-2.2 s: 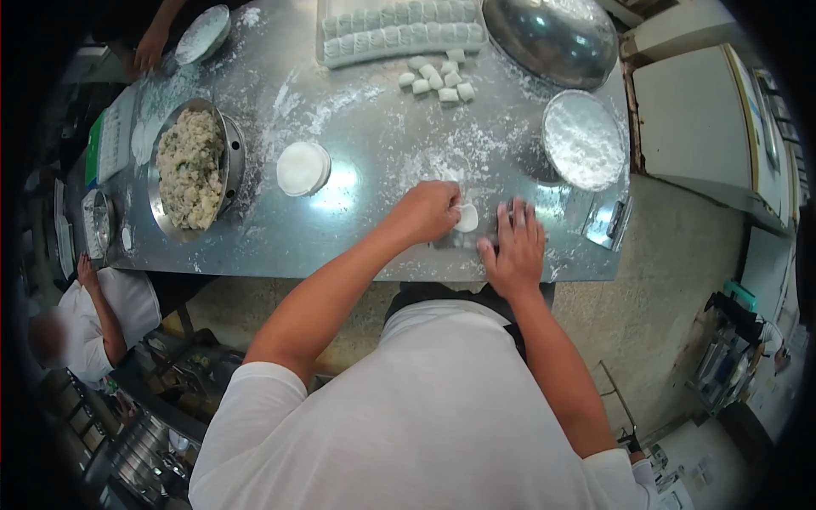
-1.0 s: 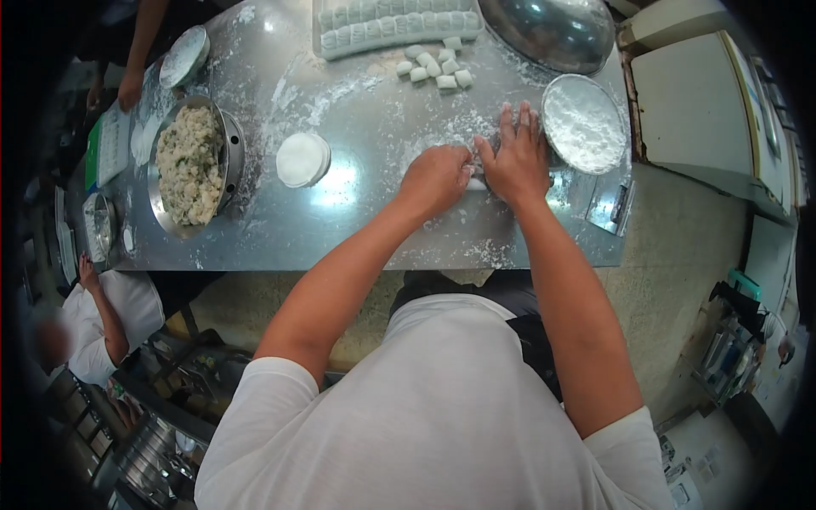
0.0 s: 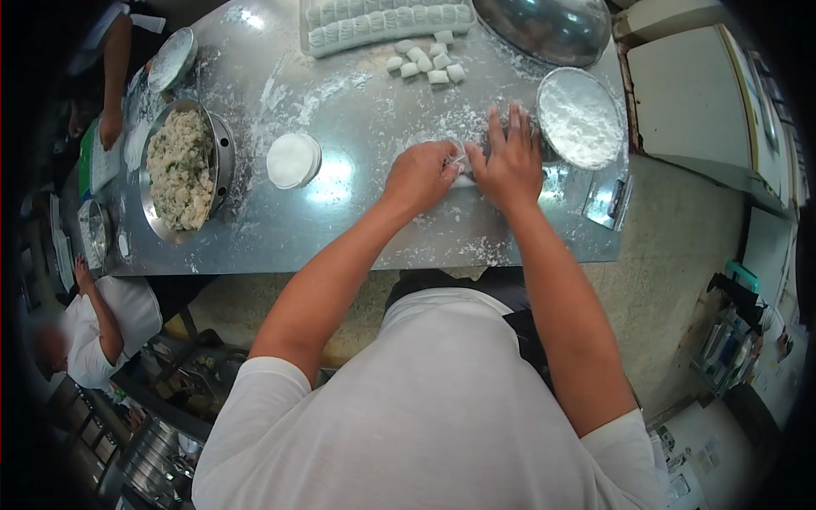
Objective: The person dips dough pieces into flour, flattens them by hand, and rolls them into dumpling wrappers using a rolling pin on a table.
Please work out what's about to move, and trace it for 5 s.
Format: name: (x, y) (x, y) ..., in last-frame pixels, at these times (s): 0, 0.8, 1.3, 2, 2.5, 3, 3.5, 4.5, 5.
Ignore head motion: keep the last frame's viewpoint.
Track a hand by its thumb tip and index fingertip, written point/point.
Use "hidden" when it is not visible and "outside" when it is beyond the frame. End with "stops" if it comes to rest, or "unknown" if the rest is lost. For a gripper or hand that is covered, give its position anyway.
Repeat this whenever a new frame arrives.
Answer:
small dark wooden rolling pin: (479, 168) (480, 210) (477, 210) (477, 175) (475, 174) (474, 173) (473, 172) (473, 207) (473, 207)
white dumpling dough piece: (460, 177) (457, 191) (457, 190) (457, 180) (454, 181) (453, 181) (450, 182) (302, 162) (295, 157)
left hand: (455, 162)/(451, 150) (446, 183)/(443, 171) (442, 187)/(440, 175) (446, 163)/(450, 146) (445, 163)/(447, 142) (440, 163)/(446, 145) (442, 161)/(442, 148) (274, 157)/(275, 146) (278, 150)/(263, 135)
right hand: (471, 142)/(494, 106) (474, 182)/(496, 145) (470, 184)/(490, 145) (465, 149)/(490, 112) (466, 145)/(488, 109) (463, 149)/(483, 112) (462, 152)/(481, 114) (481, 209)/(491, 179) (481, 209)/(492, 179)

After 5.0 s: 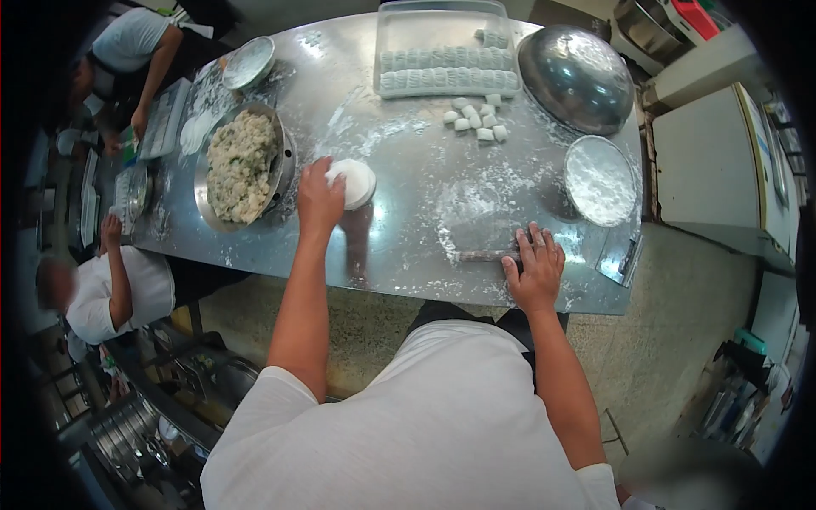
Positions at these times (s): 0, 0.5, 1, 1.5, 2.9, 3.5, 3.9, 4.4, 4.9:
small dark wooden rolling pin: (497, 255) (497, 255) (497, 255) (497, 255) (501, 245) (511, 208) (507, 246) (495, 261) (493, 257)
white dumpling dough piece: (462, 124) (457, 122) (602, 175) hidden (459, 197) (491, 220) (488, 235) stops
left hand: (339, 172)/(328, 155) (458, 122)/(453, 106) (601, 171)/(605, 167) (587, 189)/(591, 185) (481, 159)/(487, 149) (490, 203)/(487, 197) (482, 226)/(476, 221) (477, 223)/(474, 218) (481, 214)/(480, 210)
right hand: (507, 254)/(520, 229) (509, 254)/(524, 231) (512, 254)/(525, 232) (513, 255)/(525, 230) (511, 256)/(523, 229) (506, 180)/(529, 149) (501, 234)/(520, 203) (500, 255)/(520, 224) (497, 250)/(517, 220)

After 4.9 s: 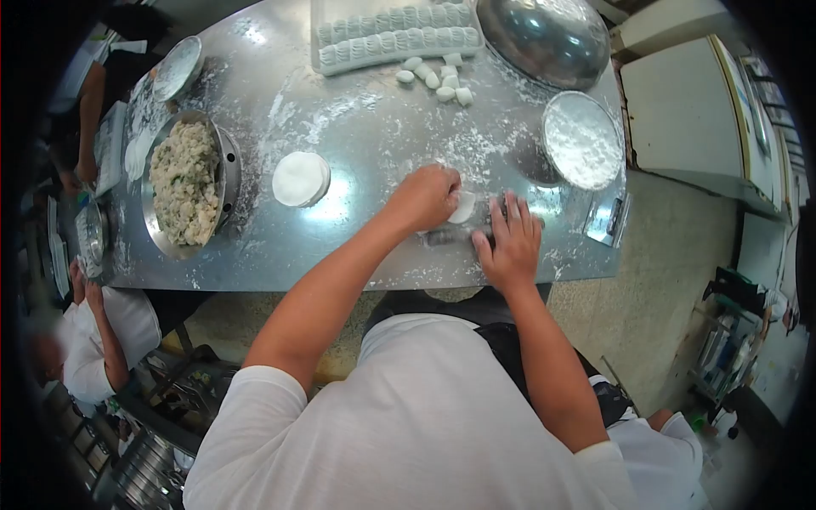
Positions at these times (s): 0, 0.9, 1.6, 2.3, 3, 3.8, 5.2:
small dark wooden rolling pin: (472, 235) (473, 195) (466, 248) (474, 186) (467, 236) (469, 192) (458, 247)
white dumpling dough piece: (460, 207) (453, 201) (453, 214) (453, 199) (449, 207) (449, 204) (437, 218)
left hand: (453, 190)/(451, 185) (450, 186)/(447, 177) (438, 199)/(436, 188) (441, 190)/(436, 183) (435, 187)/(435, 174) (436, 200)/(435, 187) (423, 204)/(423, 202)
right hand: (475, 227)/(493, 191) (464, 164)/(491, 129) (470, 232)/(489, 196) (459, 161)/(482, 124) (467, 228)/(488, 191) (455, 161)/(480, 124) (463, 230)/(474, 194)

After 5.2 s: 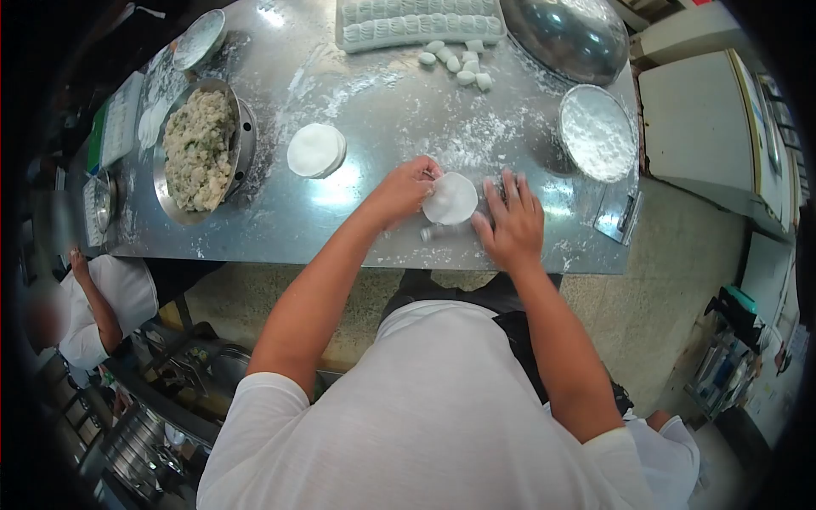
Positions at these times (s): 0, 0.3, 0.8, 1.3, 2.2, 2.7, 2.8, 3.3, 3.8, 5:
small dark wooden rolling pin: (469, 229) (475, 208) (486, 212) (486, 212) (486, 212) (486, 212) (486, 212) (486, 212) (486, 212) (495, 198)
white dumpling dough piece: (450, 199) (458, 185) (328, 153) (315, 147) stops
white dumpling dough piece: (427, 57) (427, 57) (427, 57) (427, 57) (549, 98) (609, 132) (583, 118) hidden hidden (477, 191)
left hand: (437, 183)/(437, 182) (441, 180)/(440, 164) (323, 147)/(323, 132) (393, 98)/(386, 75) (588, 135)/(593, 131) (592, 138)/(599, 135) (572, 128)/(579, 121) (479, 131)/(474, 101) (495, 134)/(496, 103) (470, 182)/(470, 174)
right hand: (475, 212)/(488, 177) (475, 190)/(490, 155) (504, 211)/(515, 185) (496, 203)/(511, 174) (502, 191)/(516, 167) (506, 190)/(517, 168) (506, 190)/(517, 166) (506, 192)/(515, 167) (507, 185)/(516, 161) (494, 174)/(519, 143)

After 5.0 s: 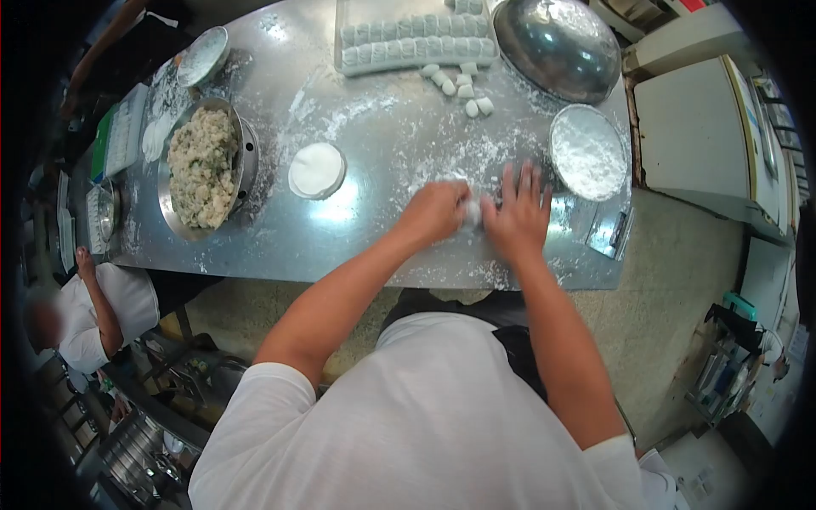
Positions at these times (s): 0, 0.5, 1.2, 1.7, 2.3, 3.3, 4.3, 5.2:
small dark wooden rolling pin: (488, 218) (488, 228) (487, 193) (486, 192) (484, 219) (480, 223) (478, 220) (482, 190)
left hand: (464, 204)/(463, 196) (459, 209)/(453, 204) (463, 188)/(457, 181) (464, 181)/(459, 172) (462, 194)/(458, 186) (456, 190)/(456, 178) (457, 189)/(456, 176) (457, 183)/(456, 167)
right hand: (487, 195)/(511, 164) (482, 208)/(511, 176) (475, 158)/(505, 129) (473, 157)/(504, 123) (476, 205)/(501, 170) (474, 208)/(497, 173) (473, 208)/(498, 171) (474, 158)/(499, 125)

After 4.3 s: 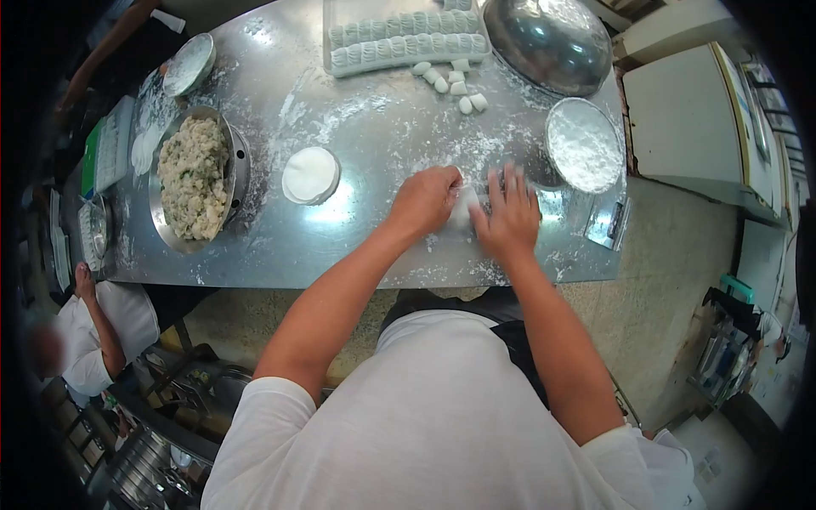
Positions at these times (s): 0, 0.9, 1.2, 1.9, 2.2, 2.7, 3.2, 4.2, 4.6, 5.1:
small dark wooden rolling pin: (477, 218) (480, 188) (475, 241) (479, 189) (472, 247) (471, 243) (461, 219) stops
white dumpling dough piece: (463, 207) (461, 198) (455, 216) (456, 200) (446, 217) (441, 210) (300, 168) (292, 162) stops
left hand: (454, 188)/(453, 174) (454, 182)/(453, 165) (438, 205)/(438, 195) (450, 186)/(451, 170) (434, 201)/(436, 195) (424, 208)/(430, 198) (318, 160)/(300, 137) (670, 465)/(681, 414) (678, 445)/(683, 394) (672, 439)/(685, 382)
right hand: (471, 206)/(494, 167) (470, 155)/(493, 121) (478, 229)/(493, 193) (469, 158)/(484, 124) (478, 235)/(491, 199) (482, 233)/(492, 203) (480, 214)/(491, 185) (470, 188)/(479, 164) stops

